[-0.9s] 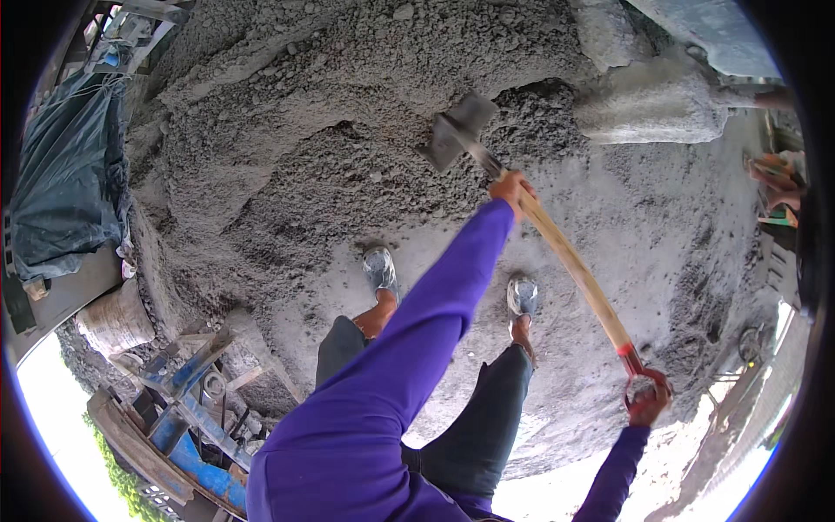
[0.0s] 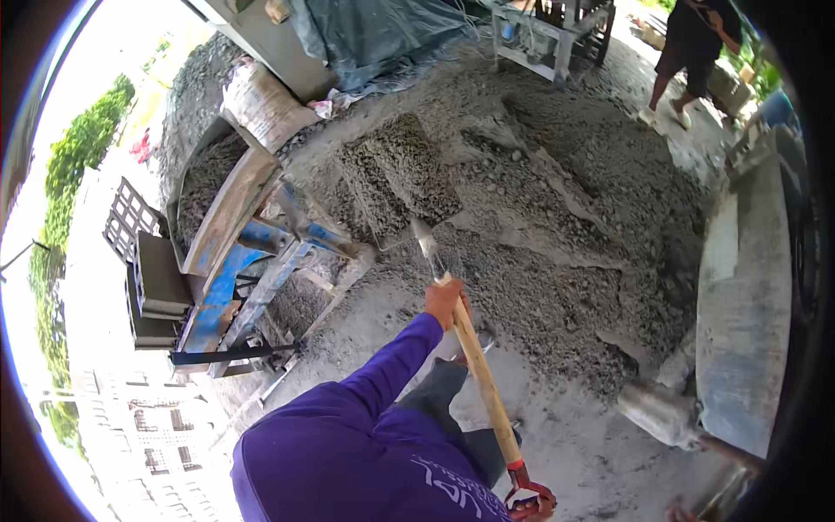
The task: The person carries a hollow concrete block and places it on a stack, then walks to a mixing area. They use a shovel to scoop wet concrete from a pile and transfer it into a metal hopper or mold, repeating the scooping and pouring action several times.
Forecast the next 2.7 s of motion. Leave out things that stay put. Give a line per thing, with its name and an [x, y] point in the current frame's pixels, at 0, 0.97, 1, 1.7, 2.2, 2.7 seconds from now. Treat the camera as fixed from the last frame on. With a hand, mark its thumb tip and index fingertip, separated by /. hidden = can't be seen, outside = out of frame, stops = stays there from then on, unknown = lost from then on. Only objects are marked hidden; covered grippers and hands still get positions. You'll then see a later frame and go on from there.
shovel with wooden shaft and red grip: [462, 326] [412, 319] [440, 342] [520, 440] [484, 437] [367, 315]
left hand: [462, 279]/[461, 285] [376, 231]/[381, 230] [401, 249]/[406, 247] [535, 423]/[531, 424] [504, 418]/[500, 419] [361, 281]/[363, 292]
right hand: [549, 491]/[544, 483] [524, 445]/[532, 445] [533, 462]/[540, 459] outside outside [470, 480]/[466, 479]

